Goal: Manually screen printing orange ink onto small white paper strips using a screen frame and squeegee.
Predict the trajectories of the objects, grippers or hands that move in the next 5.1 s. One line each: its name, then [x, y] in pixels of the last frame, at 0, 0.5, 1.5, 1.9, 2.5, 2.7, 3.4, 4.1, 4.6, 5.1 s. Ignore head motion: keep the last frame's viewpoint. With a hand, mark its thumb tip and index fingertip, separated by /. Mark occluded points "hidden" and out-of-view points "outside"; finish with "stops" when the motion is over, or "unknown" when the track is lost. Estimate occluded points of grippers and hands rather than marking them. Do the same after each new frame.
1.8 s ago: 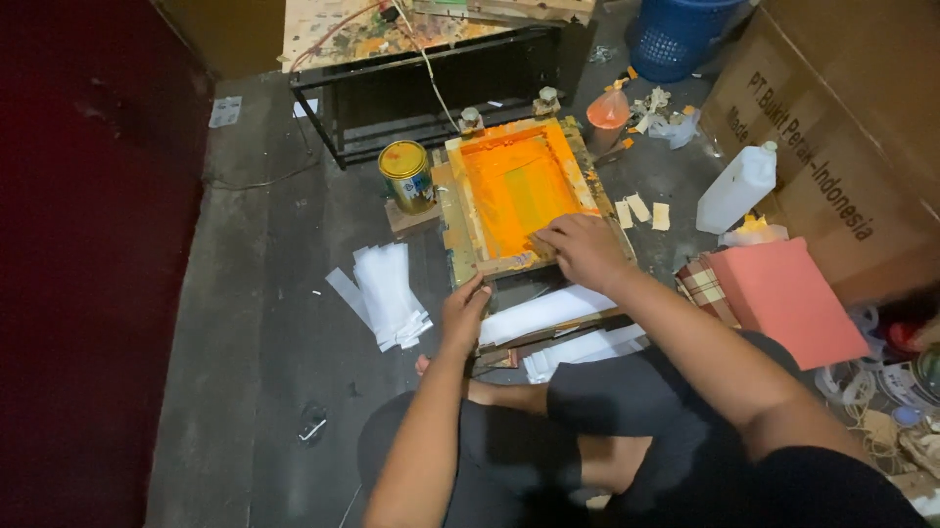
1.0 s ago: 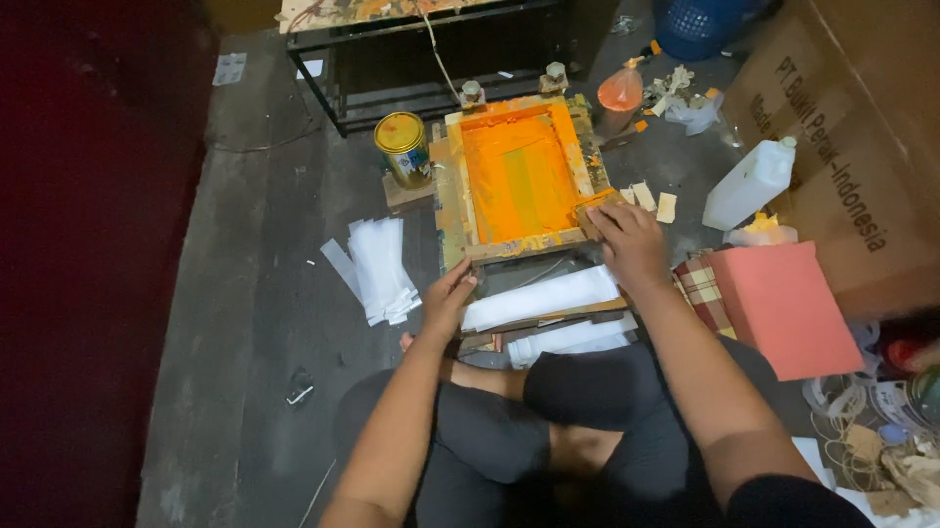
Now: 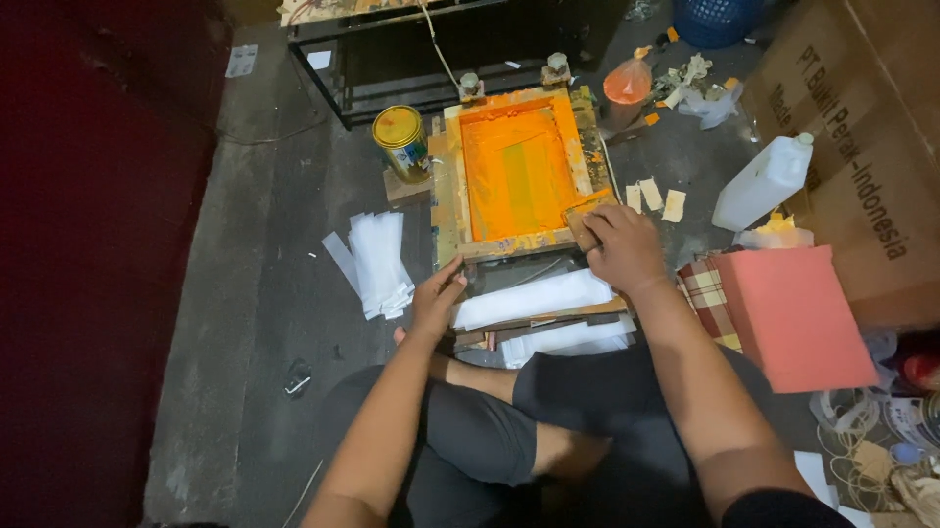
wooden screen frame with orange ink: [519, 172] [519, 172] [519, 172] [521, 171] [515, 143] [509, 130] [506, 105] [506, 106] [501, 112] [499, 115]
ink-stained wooden squeegee: [589, 216] [589, 213] [589, 214] [587, 213] [589, 162] [581, 132] [583, 82] [585, 86] [577, 95] [575, 103]
translucent white paper strip: hidden hidden hidden hidden [509, 226] [509, 226] [510, 192] [505, 205] [492, 212] [473, 258]
left hand: [461, 281]/[459, 258] [460, 282]/[460, 260] [463, 278]/[460, 258] [467, 274]/[457, 250] [473, 275]/[453, 252] [474, 282]/[458, 255] [522, 258]/[520, 225] [491, 262]/[492, 248] [487, 258]/[494, 255] [455, 276]/[465, 263]
right hand: [591, 244]/[583, 218] [589, 243]/[584, 219] [584, 244]/[579, 216] [588, 244]/[581, 216] [586, 192]/[585, 158] [585, 157]/[584, 121] [584, 110]/[578, 78] [587, 113]/[581, 83] [575, 119]/[577, 83] [570, 130]/[573, 92]

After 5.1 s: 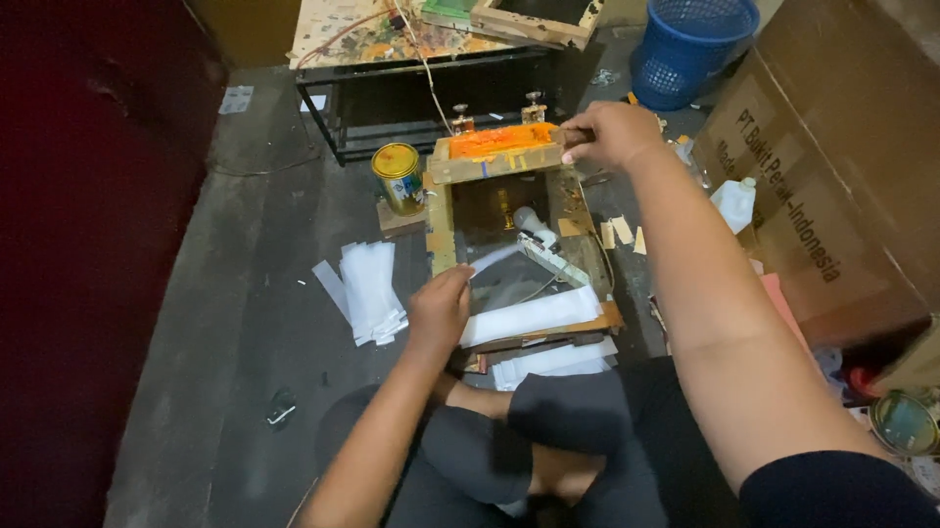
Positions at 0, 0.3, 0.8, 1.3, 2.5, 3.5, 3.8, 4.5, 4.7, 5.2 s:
wooden screen frame with orange ink: [501, 148] [504, 155] [513, 183] [510, 197] stops
ink-stained wooden squeegee: [573, 138] [573, 154] [577, 215] [574, 232] [586, 233] stops
translucent white paper strip: [492, 260] [493, 290] [481, 260] [480, 248] [533, 254] [531, 262] [513, 255] [425, 256] [371, 254] [327, 256]
left hand: [463, 286]/[474, 274] [433, 307]/[439, 296] [441, 293]/[438, 281] [456, 285]/[452, 279] [496, 318]/[486, 313] [480, 306]/[473, 303] [451, 288]/[449, 285] [384, 282]/[375, 272] [352, 293]/[341, 280] [368, 302]/[352, 292]
right hand: [566, 161]/[568, 131] [569, 178]/[569, 146] [578, 240]/[572, 212] [573, 263]/[568, 239] [522, 269]/[520, 266] [568, 234]/[572, 226] [560, 241]/[564, 234] [494, 239]/[487, 226] [438, 227]/[433, 216] [370, 232]/[364, 217]

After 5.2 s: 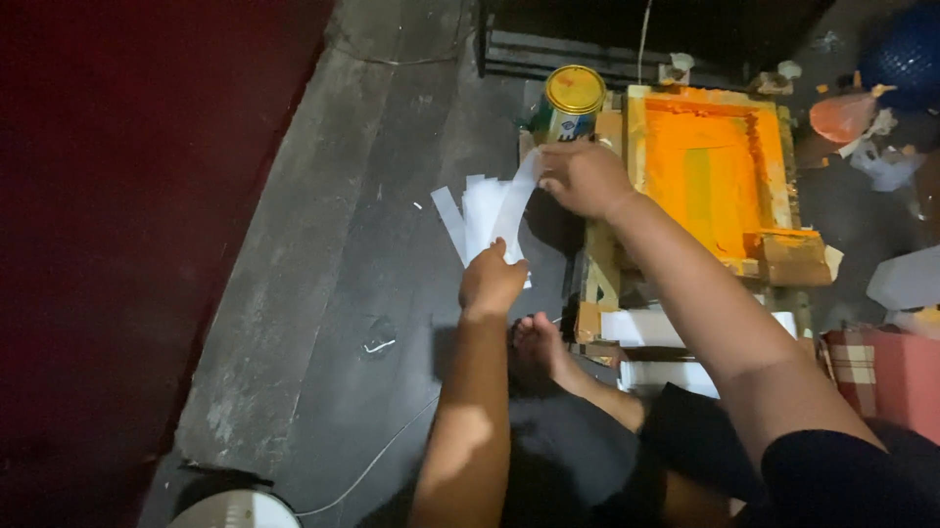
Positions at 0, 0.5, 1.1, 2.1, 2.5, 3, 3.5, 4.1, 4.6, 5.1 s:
translucent white paper strip: [513, 205] [495, 223] [498, 225] hidden hidden hidden hidden hidden hidden hidden
left hand: [523, 263]/[498, 242] [522, 279]/[492, 259] [523, 281]/[484, 260] [645, 305]/[635, 269] [651, 341]/[661, 308] [641, 336]/[648, 312] [640, 333]/[646, 320] [649, 326]/[659, 317] [650, 309]/[652, 303] [647, 281]/[640, 266]
right hand: [548, 183]/[541, 163] [515, 220]/[499, 200] [521, 240]/[498, 204] [774, 328]/[768, 286] [796, 330]/[799, 302] [753, 351]/[742, 328] [755, 343]/[740, 327] [774, 327]/[758, 319] [781, 323]/[771, 311] [758, 329]/[750, 316]

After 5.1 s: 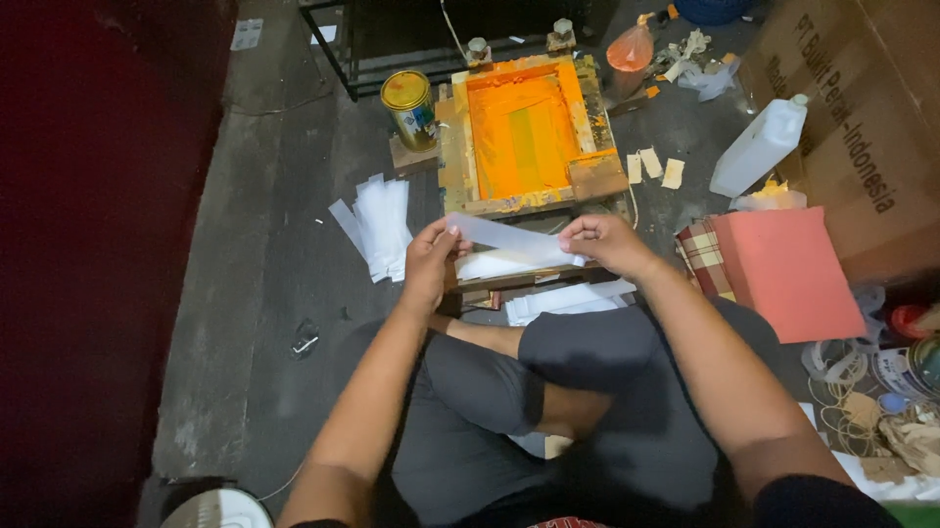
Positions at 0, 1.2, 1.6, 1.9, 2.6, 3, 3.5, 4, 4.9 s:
ink-stained wooden squeegee: [596, 175] [596, 175] [596, 175] [596, 175] [596, 175] [596, 175] [596, 175] [596, 175] [590, 154]
translucent white paper strip: [511, 239] [544, 235] [553, 236] [552, 232] [548, 240] [549, 236] [553, 232] [533, 206] [451, 204]
left hand: [455, 230]/[456, 221] [515, 290]/[522, 261] [514, 289]/[519, 272] [509, 272]/[507, 268] [507, 277]/[497, 274] [510, 286]/[496, 274] [504, 271]/[500, 258] [480, 249]/[476, 239] [458, 242]/[453, 239]
right hand: [565, 245]/[562, 237] [551, 237]/[547, 230] [579, 210]/[581, 204] [591, 203]/[593, 197] [606, 200]/[600, 197] [600, 208]/[600, 196] [606, 216]/[608, 177] [580, 180]/[575, 147] [561, 196]/[557, 172]

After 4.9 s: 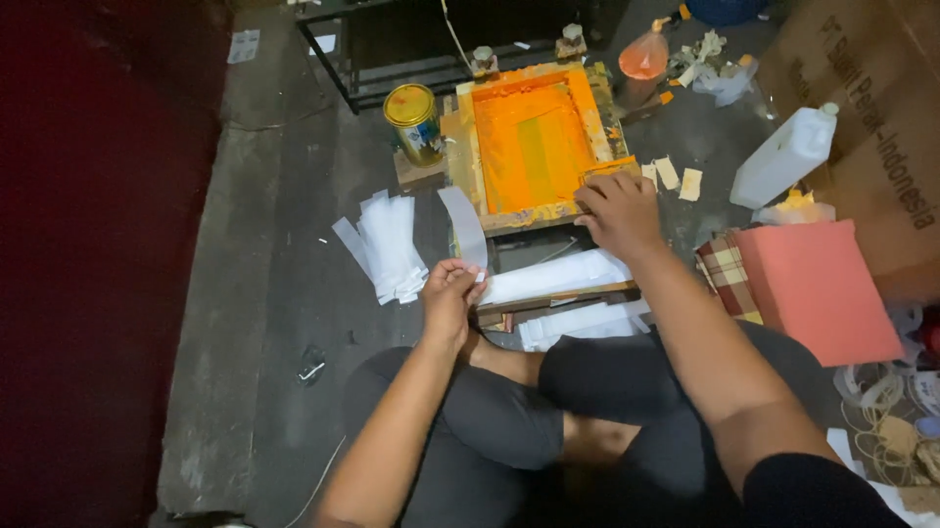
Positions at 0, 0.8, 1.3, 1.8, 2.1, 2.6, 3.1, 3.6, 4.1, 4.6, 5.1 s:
wooden screen frame with orange ink: [538, 147] [518, 79] [508, 63] [502, 64] [504, 68] [505, 72] [519, 107] [529, 147] [526, 150] stops
ink-stained wooden squeegee: [608, 175] [587, 61] [588, 28] [586, 26] [588, 30] [591, 34] [597, 114] [610, 175] [593, 191] [548, 55] [517, 132]
translucent white paper strip: [466, 230] [516, 219] [523, 178] [523, 174] [527, 177] [528, 179] [531, 197] hidden hidden hidden hidden
left hand: [473, 269]/[467, 265] [512, 276]/[508, 266] [524, 227]/[517, 213] [523, 226]/[520, 208] [526, 227]/[529, 215] [528, 229]/[531, 217] [443, 218]/[457, 204] [488, 237]/[473, 226] [483, 247]/[475, 236] stops
right hand: [578, 219]/[575, 194] [579, 91]/[577, 67] [574, 60]/[573, 42] [573, 56]/[572, 36] [573, 61]/[572, 43] [581, 60]/[575, 41] [576, 142]/[578, 118] [584, 221]/[577, 202] [601, 208]/[577, 188] [571, 70]/[548, 49] [524, 141]/[513, 135]

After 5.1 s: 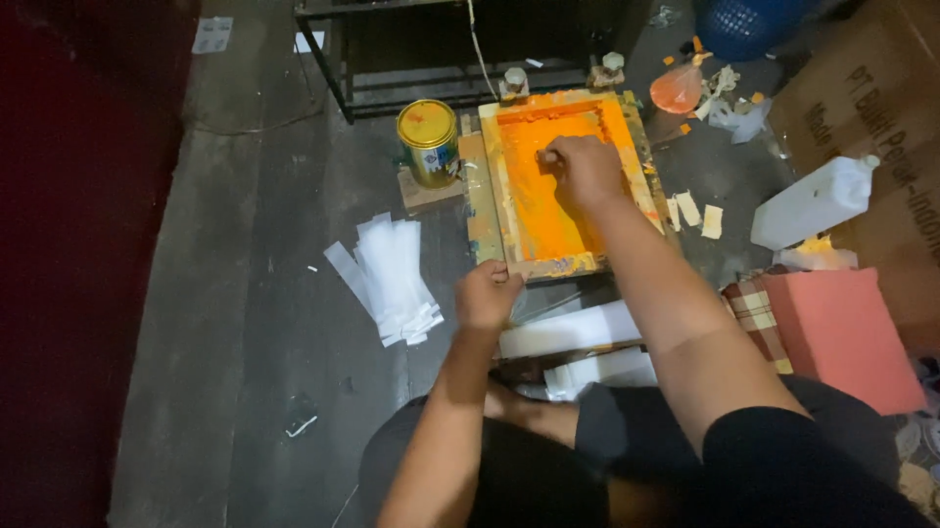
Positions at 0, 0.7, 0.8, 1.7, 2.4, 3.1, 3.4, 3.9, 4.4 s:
ink-stained wooden squeegee: [555, 160] [572, 208] [585, 236] [551, 167] [571, 212] [563, 146] [561, 169] [571, 204] [588, 248]
right hand: [561, 170]/[551, 163] [578, 214]/[572, 209] [589, 246]/[581, 235] [554, 168]/[547, 166] [578, 221]/[572, 216] [575, 152]/[558, 142] [566, 172]/[554, 166] [575, 214]/[563, 205] [590, 249]/[581, 251]

